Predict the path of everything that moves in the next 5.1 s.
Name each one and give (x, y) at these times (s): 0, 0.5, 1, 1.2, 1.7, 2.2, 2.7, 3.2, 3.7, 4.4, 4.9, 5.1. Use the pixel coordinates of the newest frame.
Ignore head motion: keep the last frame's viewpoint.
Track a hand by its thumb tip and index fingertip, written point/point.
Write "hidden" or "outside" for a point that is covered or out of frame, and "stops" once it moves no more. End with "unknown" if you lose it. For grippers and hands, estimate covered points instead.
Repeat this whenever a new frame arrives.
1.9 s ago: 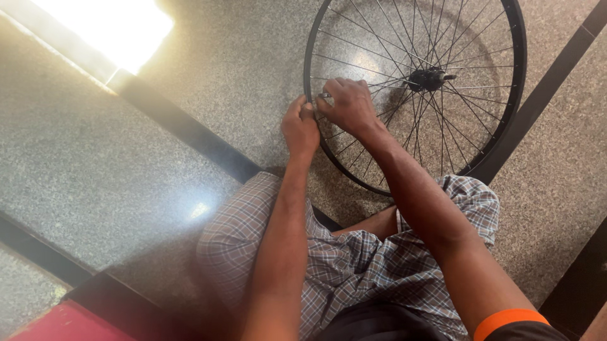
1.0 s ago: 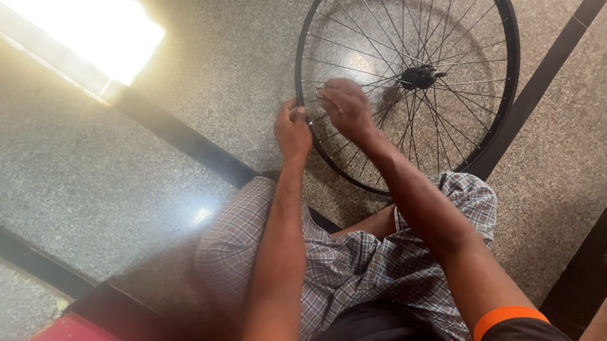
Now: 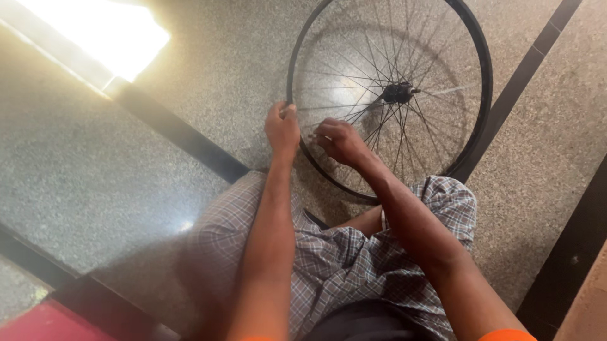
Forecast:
black spoked bicycle wheel: (396, 93) (395, 91) (392, 93) (388, 93) (381, 101) (378, 101) (375, 104) (370, 106) (370, 105) (369, 104) stops
small metal spoke wrench: (314, 138) (318, 151) hidden hidden hidden hidden hidden hidden hidden hidden hidden hidden
left hand: (292, 105)/(283, 102) (292, 111)/(286, 103) (285, 105)/(274, 98) (288, 72)/(279, 63) (311, 20)/(311, 1) (310, 19)/(313, 4) outside outside outside outside outside outside
right hand: (316, 137)/(319, 138) (321, 151)/(324, 153) (321, 153)/(322, 152) (325, 145)/(325, 148) (327, 144)/(324, 143) (322, 145)/(321, 145) (321, 147)/(322, 143) (327, 145)/(328, 146) stops

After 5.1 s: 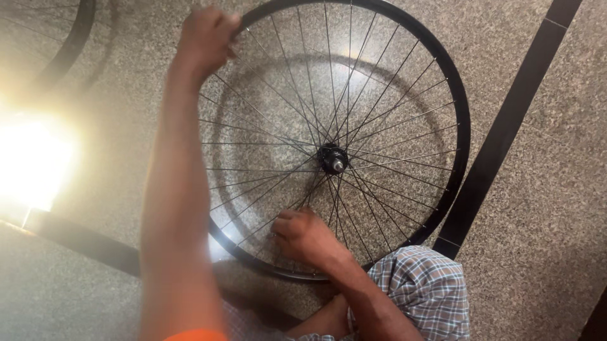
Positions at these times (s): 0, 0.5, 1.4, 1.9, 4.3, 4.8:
left hand: (236, 15)/(234, 30) (216, 73)/(219, 49) (202, 121)/(194, 90) (193, 132)/(162, 104) (223, 227)/(213, 220) (224, 229)/(213, 222)
right hand: (276, 237)/(282, 236) (273, 243)/(269, 234) (271, 243)/(272, 237) (270, 239)/(272, 231) unknown

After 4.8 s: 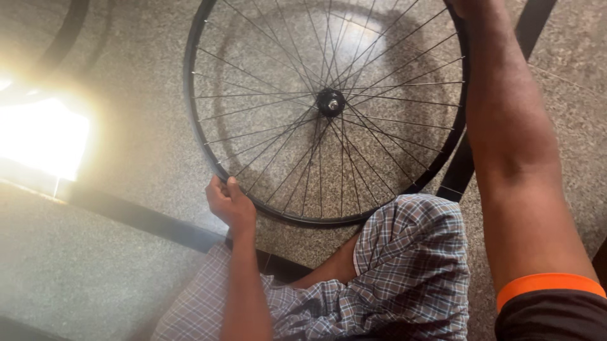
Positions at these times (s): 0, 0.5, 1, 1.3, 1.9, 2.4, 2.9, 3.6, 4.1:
black spoked bicycle wheel: (329, 99) (331, 98) (333, 100) (333, 97) (335, 87) (342, 89) (337, 85) (345, 82) (333, 84)
small metal spoke wrench: hidden hidden (478, 17) (489, 52) (476, 112) (435, 110) (267, 155) (276, 143) (277, 138)
left hand: (232, 179)/(221, 173) (229, 178)/(218, 171) (228, 177)/(218, 171) (228, 176)/(218, 169) (231, 171)/(221, 164) (233, 163)/(228, 157) (231, 167)/(236, 167) (230, 169)/(236, 165) (229, 170)/(235, 160)

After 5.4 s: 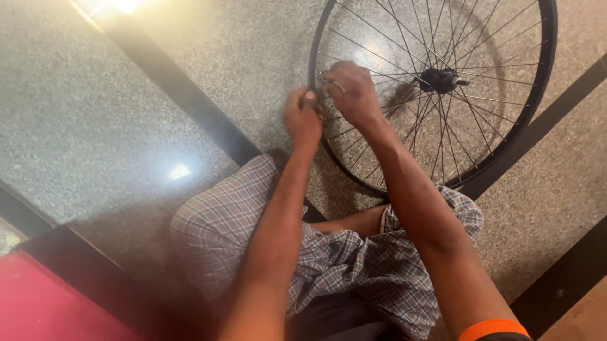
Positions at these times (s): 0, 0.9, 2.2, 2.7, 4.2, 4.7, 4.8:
black spoked bicycle wheel: (436, 80) (448, 78) (445, 86) stops
small metal spoke wrench: (323, 77) (330, 94) hidden (333, 94) (332, 95) (335, 101) (330, 99)
right hand: (324, 79)/(324, 81) (334, 92)/(334, 96) (324, 100)/(337, 96) (326, 96)/(334, 108) (328, 101)/(333, 95) stops

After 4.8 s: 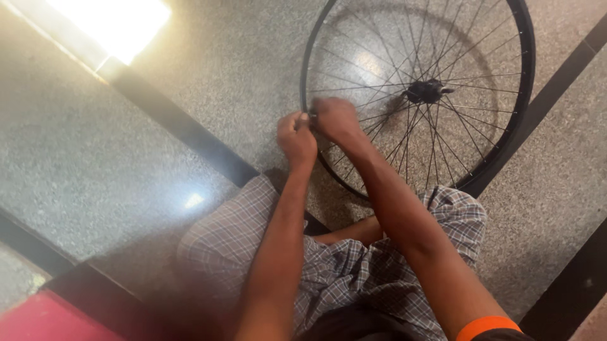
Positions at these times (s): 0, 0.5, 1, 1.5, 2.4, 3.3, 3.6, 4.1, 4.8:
small metal spoke wrench: (314, 116) (326, 104) (321, 110) (321, 111) (320, 114) (317, 116) (320, 113) (317, 116) (322, 109)
right hand: (310, 117)/(319, 113) (322, 108)/(329, 111) (315, 114)/(324, 113) (316, 114)/(323, 113) (314, 119)/(319, 111) (314, 121)/(322, 115) (314, 118)/(321, 112) (314, 120)/(320, 109) (320, 111)/(326, 110)

